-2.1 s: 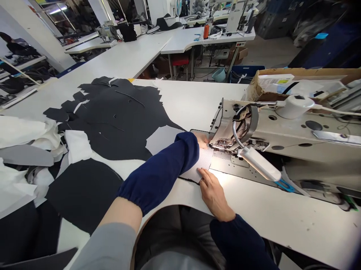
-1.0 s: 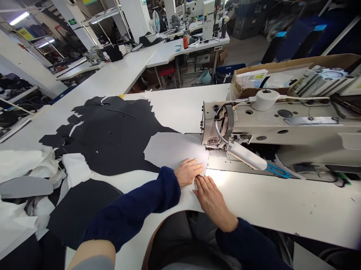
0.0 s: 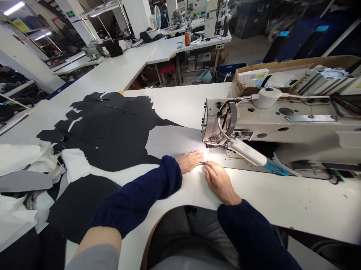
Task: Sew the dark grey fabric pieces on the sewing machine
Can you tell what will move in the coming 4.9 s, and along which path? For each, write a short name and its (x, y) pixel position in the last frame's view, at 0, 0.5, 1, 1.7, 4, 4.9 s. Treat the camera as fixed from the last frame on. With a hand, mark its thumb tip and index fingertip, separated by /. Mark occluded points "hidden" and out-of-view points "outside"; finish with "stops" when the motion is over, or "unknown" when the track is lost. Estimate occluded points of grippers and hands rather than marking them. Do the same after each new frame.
small rounded fabric piece, dark with light grey reverse: (176, 144) (175, 142) (175, 137) (174, 134) hidden hidden
small rounded fabric piece, dark with light grey reverse: (81, 204) (81, 204) (81, 204) (81, 204) (61, 228) (71, 223)
long dark grey fabric panel: hidden hidden hidden hidden (85, 137) (118, 146)
left hand: (197, 163)/(204, 160) (194, 160)/(201, 159) (200, 150)/(202, 148) (194, 148)/(200, 145) (132, 217)/(130, 196) (88, 216)/(100, 214)
right hand: (206, 171)/(202, 167) (205, 168)/(201, 165) (204, 159)/(202, 153) (208, 166)/(205, 162) (176, 177)/(172, 169) (177, 163)/(165, 161)

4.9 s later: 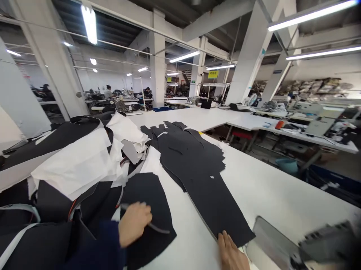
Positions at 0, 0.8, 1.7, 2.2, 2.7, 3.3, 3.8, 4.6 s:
small rounded fabric piece, dark with light grey reverse: (148, 214) outside (224, 216) (230, 213) (235, 220) (232, 227) (234, 222) (238, 212)
long dark grey fabric panel: (204, 184) (234, 224) (217, 195) (217, 193) (223, 195) (221, 197) (220, 195) (219, 192)
left hand: (148, 218)/(151, 224) outside (273, 260)/(267, 260) (279, 258)/(275, 257) outside outside outside outside
right hand: (231, 248)/(218, 230) outside outside outside outside outside outside outside/(251, 265)

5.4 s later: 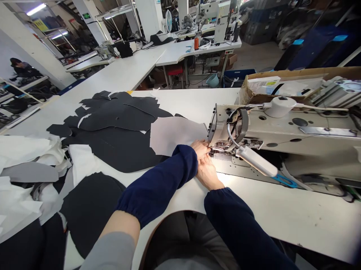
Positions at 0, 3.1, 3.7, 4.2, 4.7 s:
small rounded fabric piece, dark with light grey reverse: (91, 206) (91, 206) (91, 206) (91, 206) outside
long dark grey fabric panel: hidden (102, 135) (112, 119) (117, 146) (155, 159)
left hand: (208, 153)/(210, 151) (144, 148)/(138, 135) (145, 133)/(146, 132) (136, 186)/(138, 183) (112, 246)/(116, 219)

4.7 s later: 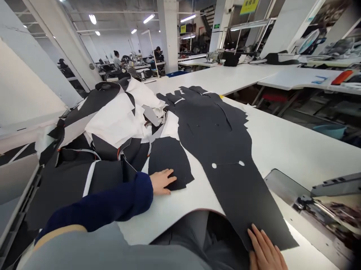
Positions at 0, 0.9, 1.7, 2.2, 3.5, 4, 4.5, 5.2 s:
small rounded fabric piece, dark with light grey reverse: (169, 163) (229, 193) (227, 169) (233, 166) (240, 177) (243, 173) stops
long dark grey fabric panel: (228, 165) (222, 147) (215, 136) (220, 133) (225, 136) stops
left hand: (168, 193)/(176, 179) (275, 239)/(296, 242) (282, 207)/(276, 201) (292, 204)/(286, 198) (263, 212)/(283, 225) (272, 206)/(290, 217) (266, 211)/(276, 215) (273, 210)/(278, 215)
right hand: (252, 249)/(249, 228) outside/(252, 264) (266, 236)/(252, 225) (278, 232)/(263, 218) (280, 237)/(265, 226) (294, 230)/(281, 221) (297, 244)/(289, 231) (289, 241)/(276, 221)

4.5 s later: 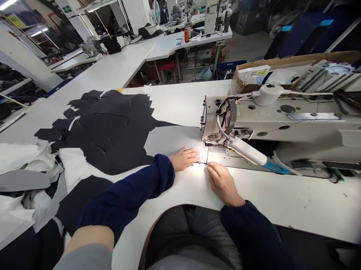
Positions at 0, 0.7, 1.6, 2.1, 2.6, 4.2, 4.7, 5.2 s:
small rounded fabric piece, dark with light grey reverse: (175, 144) (175, 144) (174, 136) (173, 134) (175, 134) hidden hidden hidden
small rounded fabric piece, dark with light grey reverse: (83, 198) (83, 198) (83, 198) (83, 198) (83, 198) hidden (92, 208) (89, 201)
left hand: (193, 165)/(199, 160) (194, 161)/(199, 159) (199, 150)/(201, 148) (199, 146)/(200, 146) (173, 143)/(181, 140) outside (122, 227)/(120, 203) (78, 229)/(94, 222)
right hand: (211, 173)/(204, 169) (208, 175)/(198, 167) (209, 159)/(203, 153) (210, 160)/(205, 154) (210, 169)/(205, 164) unknown

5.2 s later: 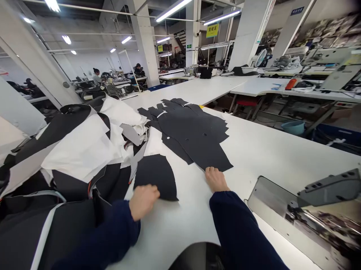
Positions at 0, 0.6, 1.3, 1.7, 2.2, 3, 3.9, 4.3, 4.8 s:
small rounded fabric piece, dark with light grey reverse: (155, 178) (249, 242) (236, 208) (226, 187) (228, 182) (236, 192) (236, 188) (235, 184) (239, 178)
long dark grey fabric panel: (193, 141) (191, 165) (186, 158) (184, 147) (185, 146) (187, 146) (185, 147) stops
left hand: (150, 195)/(157, 198) outside (308, 260)/(295, 246) (277, 219)/(271, 216) (278, 206)/(275, 205) (265, 245)/(276, 235) (267, 227)/(281, 231) (261, 222)/(275, 230) (275, 219)/(283, 220)
right hand: (215, 175)/(210, 173) outside outside outside/(258, 268) (283, 264)/(267, 256) (275, 260)/(263, 246) (268, 248)/(261, 231) (250, 232)/(251, 221) (258, 222)/(259, 215)

